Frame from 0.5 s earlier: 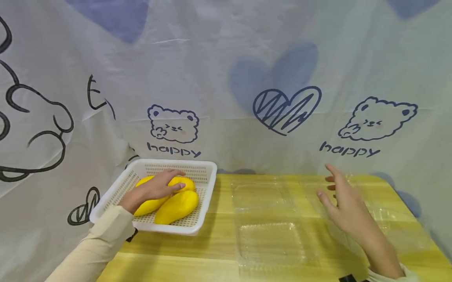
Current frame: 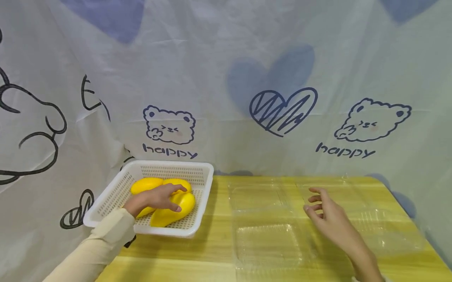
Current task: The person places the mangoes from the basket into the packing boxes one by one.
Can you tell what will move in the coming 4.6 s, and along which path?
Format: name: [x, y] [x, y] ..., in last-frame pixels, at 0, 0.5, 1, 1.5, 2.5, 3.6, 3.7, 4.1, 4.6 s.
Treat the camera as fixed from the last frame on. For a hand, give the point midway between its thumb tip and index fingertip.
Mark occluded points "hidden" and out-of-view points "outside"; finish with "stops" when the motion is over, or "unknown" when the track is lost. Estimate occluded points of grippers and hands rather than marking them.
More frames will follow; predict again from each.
large yellow mango: [174, 209] [175, 208] [175, 208] [175, 207] [188, 194] [205, 183] [206, 182] [215, 188] [237, 196]
left hand: [185, 199] [183, 200] [184, 199] [183, 197] [195, 183] [208, 177] [208, 177] [216, 182] [236, 194]
right hand: [300, 194] [292, 207] [294, 217] [293, 224] [291, 220] [291, 218] stops

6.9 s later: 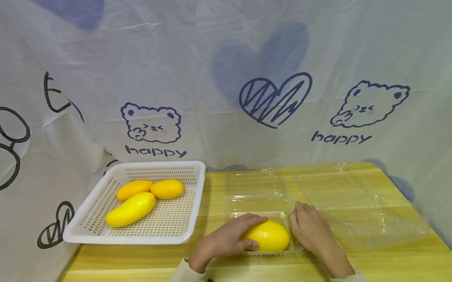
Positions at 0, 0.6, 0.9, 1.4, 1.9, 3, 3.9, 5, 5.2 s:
left hand: [260, 226] [258, 227] [258, 227] [258, 225] [253, 219] [207, 169] [178, 165] [177, 191] [174, 193]

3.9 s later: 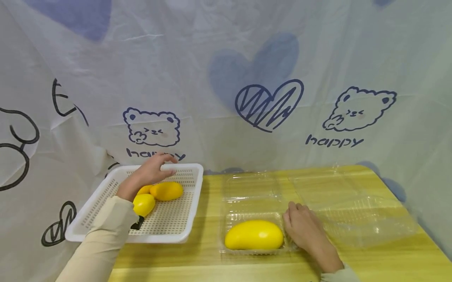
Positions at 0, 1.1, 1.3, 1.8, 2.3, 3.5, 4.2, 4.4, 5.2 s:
small orange-yellow mango: [167, 191] [168, 192] [168, 194] [167, 194] [164, 188] [151, 167] [140, 167] [140, 170] [149, 175]
left hand: [178, 167] [176, 193] [173, 194] [174, 193] [173, 187] [161, 160] [149, 158] [148, 159] [153, 162]

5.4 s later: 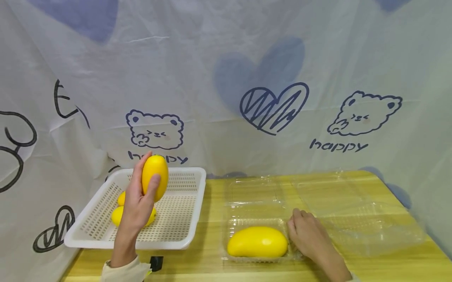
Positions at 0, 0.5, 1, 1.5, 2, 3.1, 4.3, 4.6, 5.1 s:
small orange-yellow mango: [155, 178] [164, 181] [175, 184] [175, 185] [185, 185] [214, 189] [241, 200] [243, 204] [246, 213]
left hand: [157, 163] [167, 164] [175, 165] [179, 169] [187, 171] [214, 180] [241, 194] [243, 197] [245, 206]

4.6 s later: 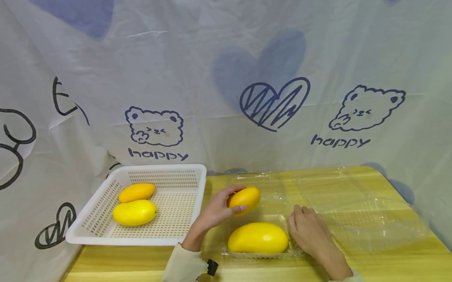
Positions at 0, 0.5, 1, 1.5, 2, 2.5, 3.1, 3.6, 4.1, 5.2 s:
small orange-yellow mango: [244, 201] [247, 210] [248, 213] [250, 215] [250, 217] stops
left hand: [243, 194] [246, 203] [247, 206] [247, 209] [247, 211] [243, 208] [233, 185] [226, 185] [224, 190] [225, 183]

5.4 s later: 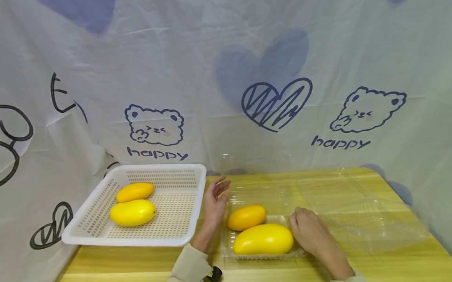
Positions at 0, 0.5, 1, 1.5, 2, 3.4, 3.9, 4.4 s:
large yellow mango: [263, 240] [262, 235] [259, 225] [258, 214] [257, 209] stops
small orange-yellow mango: [246, 218] [246, 214] [245, 206] [243, 196] [243, 191] stops
clear plastic clamshell box: [260, 222] [259, 218] [257, 210] [256, 204] stops
left hand: [225, 183] [224, 181] [221, 178] [231, 189] [232, 198] [247, 209] [273, 229] [278, 222]
right hand: [289, 216] [287, 211] [284, 203] [280, 194] [280, 189] [283, 202] stops

